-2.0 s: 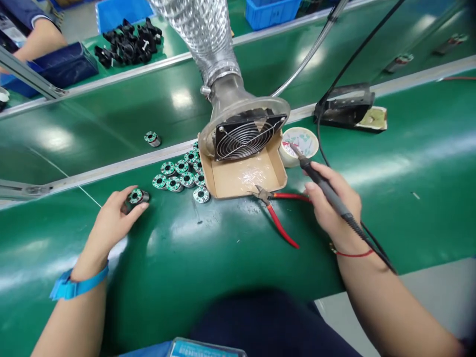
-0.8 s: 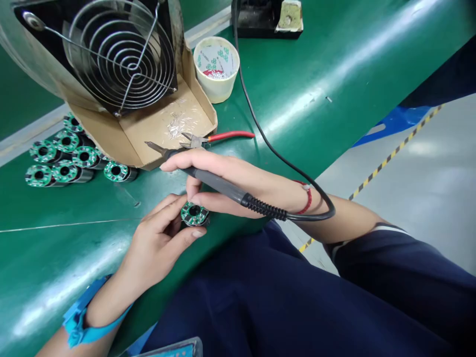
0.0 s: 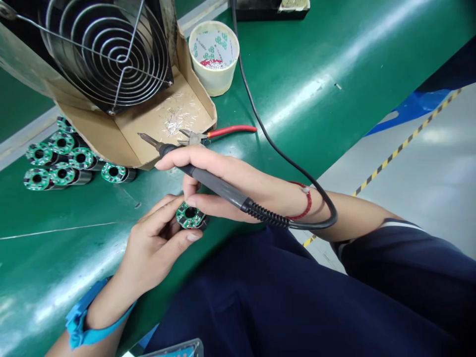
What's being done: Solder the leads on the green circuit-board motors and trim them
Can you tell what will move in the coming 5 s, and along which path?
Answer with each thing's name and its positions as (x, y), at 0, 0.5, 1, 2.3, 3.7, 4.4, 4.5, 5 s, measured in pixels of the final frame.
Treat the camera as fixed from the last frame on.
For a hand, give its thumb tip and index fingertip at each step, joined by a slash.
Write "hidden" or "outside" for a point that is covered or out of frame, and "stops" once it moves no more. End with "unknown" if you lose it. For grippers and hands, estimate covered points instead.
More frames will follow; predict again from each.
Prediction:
soldering iron: (212, 182) (203, 191) (192, 180) (257, 196) (238, 171) (233, 137) (231, 130) (232, 122)
red-handled cutters: (208, 137) (208, 137) (208, 137) (208, 137) (214, 187) (205, 141) (205, 142) (210, 147)
thin solder wire: (63, 230) (63, 230) (63, 230) (63, 211) outside stops
motor with green circuit board: (191, 215) (193, 216) (171, 186) (170, 193) (174, 199) outside outside outside
left hand: (199, 228)/(204, 196) (202, 227)/(202, 196) (173, 201)/(161, 182) (178, 197)/(178, 175) (190, 204)/(174, 189) (23, 138)/outside (13, 116)/outside outside
right hand: (191, 203)/(156, 172) (192, 203)/(153, 188) (186, 192)/(158, 171) (223, 201)/(216, 191) (235, 184)/(216, 172) (210, 156)/(211, 129) (208, 151)/(208, 124) (214, 129)/(206, 106)

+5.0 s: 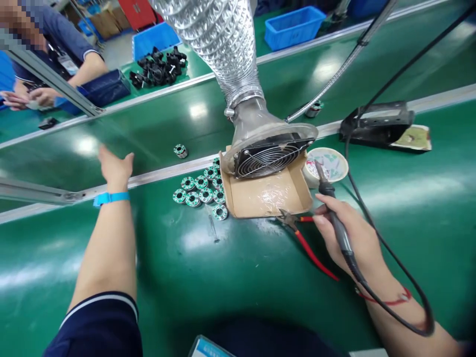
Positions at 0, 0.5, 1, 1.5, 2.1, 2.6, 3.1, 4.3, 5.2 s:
soldering iron: (336, 220) (337, 222) (342, 224) (351, 230) (368, 286) (321, 266) (294, 256) (365, 326) (378, 244)
thin solder wire: (178, 232) (178, 232) (178, 232) (178, 232) (178, 232) (178, 232) (178, 232) (213, 212) (200, 221)
motor with green circuit board: (119, 173) (102, 178) (173, 215) (183, 219) (247, 257) (286, 283) (274, 254) (264, 244) (261, 242)
left hand: (139, 153)/(114, 147) (123, 168)/(109, 177) (184, 221)/(177, 203) (187, 225)/(181, 206) (256, 273)/(245, 244) (281, 298)/(287, 260) (267, 262)/(268, 240) (254, 246)/(254, 231) (257, 251)/(264, 227)
right hand: (314, 216)/(313, 196) (312, 215)/(312, 196) (313, 217)/(314, 199) (324, 220)/(322, 203) (324, 269)/(322, 241) (293, 268)/(276, 238) (267, 272)/(272, 233) (311, 295)/(313, 290) (344, 234)/(342, 209)

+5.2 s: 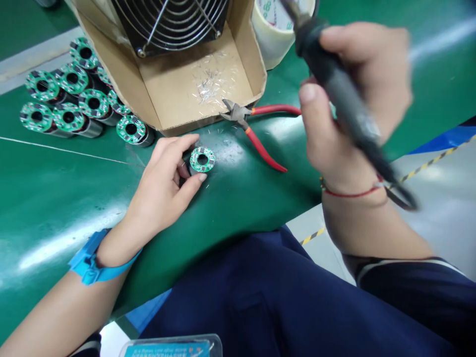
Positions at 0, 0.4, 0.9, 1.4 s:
soldering iron: (342, 94) (290, 107) (269, 152) (274, 101)
red-handled cutters: (253, 123) (254, 124) (244, 170) (242, 114)
motor with green circuit board: (201, 161) (199, 162) (202, 171) outside
left hand: (199, 175)/(201, 140) (205, 176)/(198, 151) (210, 180)/(197, 160) (42, 52)/(9, 6)
right hand: (299, 99)/(300, 58) (250, 159)/(262, 112) (257, 176)/(248, 155) (242, 135)/(252, 104)

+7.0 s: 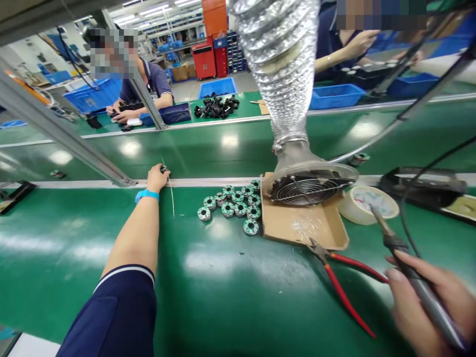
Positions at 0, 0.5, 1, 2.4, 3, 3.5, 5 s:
soldering iron: (415, 280) (434, 300) (441, 305) (349, 298) (305, 272) outside (413, 273)
thin solder wire: (171, 193) (171, 193) (171, 193) (171, 193) (171, 193) (191, 205) (233, 223)
motor with green circuit board: (204, 213) (204, 213) (203, 211) (307, 309) (291, 270) stops
left hand: (170, 167)/(164, 164) (181, 220)/(175, 223) (208, 222)/(202, 210) (323, 340)/(324, 302) (277, 261)/(273, 246) (276, 267)/(270, 273) (289, 278)/(294, 259)
right hand: (385, 271)/(391, 256) (391, 280)/(395, 262) (391, 281)/(401, 262) (325, 300)/(310, 268) (301, 279)/(284, 252) (353, 334)/(364, 324) (372, 271)/(375, 245)

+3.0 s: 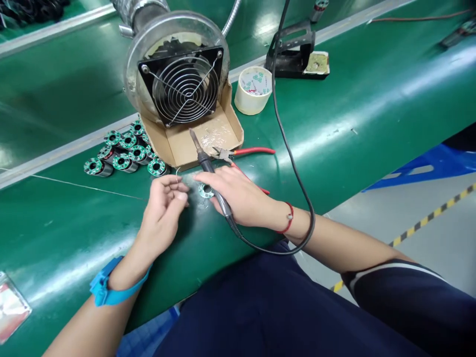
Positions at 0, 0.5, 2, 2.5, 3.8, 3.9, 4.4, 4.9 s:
soldering iron: (214, 185) (282, 209) (277, 138) (264, 167) (275, 133) (272, 130) (265, 127) (271, 132)
red-handled cutters: (238, 159) (238, 159) (238, 159) (236, 192) (238, 162) stops
thin solder wire: (82, 185) (94, 189) (115, 183) stops
motor with green circuit board: (207, 190) (208, 190) (209, 191) (204, 195) (121, 100) stops
motor with green circuit board: hidden hidden (131, 100) (131, 100) (131, 100) (131, 100) (23, 104) (44, 162)
left hand: (185, 192)/(181, 180) (190, 197)/(191, 204) (207, 198)/(208, 179) (211, 204)/(200, 189) (106, 98)/(82, 76) (45, 103)/outside (74, 126)/(58, 112) (92, 171)/(73, 149)
right hand: (213, 193)/(193, 178) (245, 209)/(248, 198) (255, 153)/(256, 129) (260, 188)/(247, 178) (259, 134)/(247, 111) (260, 132)/(248, 104) (254, 133)/(241, 106) (257, 133)/(256, 105)

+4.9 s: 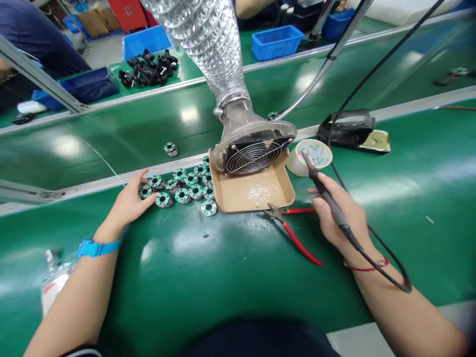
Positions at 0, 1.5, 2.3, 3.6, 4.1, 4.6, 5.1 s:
soldering iron: (331, 203) (305, 247) (280, 244) (352, 264) (357, 246) (329, 226) (317, 250)
red-handled cutters: (288, 221) (288, 221) (288, 221) (288, 221) (288, 221) (303, 239) (290, 244)
thin solder wire: (106, 164) (106, 164) (106, 164) (183, 212) (189, 216) stops
motor with green circuit board: (146, 191) (244, 252) (248, 243) (250, 228) (249, 228) (248, 233) (245, 232)
left hand: (159, 194)/(150, 172) (264, 280)/(260, 241) (253, 260)/(252, 237) (248, 241)/(255, 224) (254, 244)/(255, 216) (260, 250)/(255, 231) (256, 247)/(251, 229)
right hand: (313, 198)/(316, 174) (274, 254)/(267, 218) (251, 263)/(256, 222) (312, 247)/(306, 249) (328, 233)/(330, 207) (310, 242)/(303, 227) (299, 246)/(295, 232)

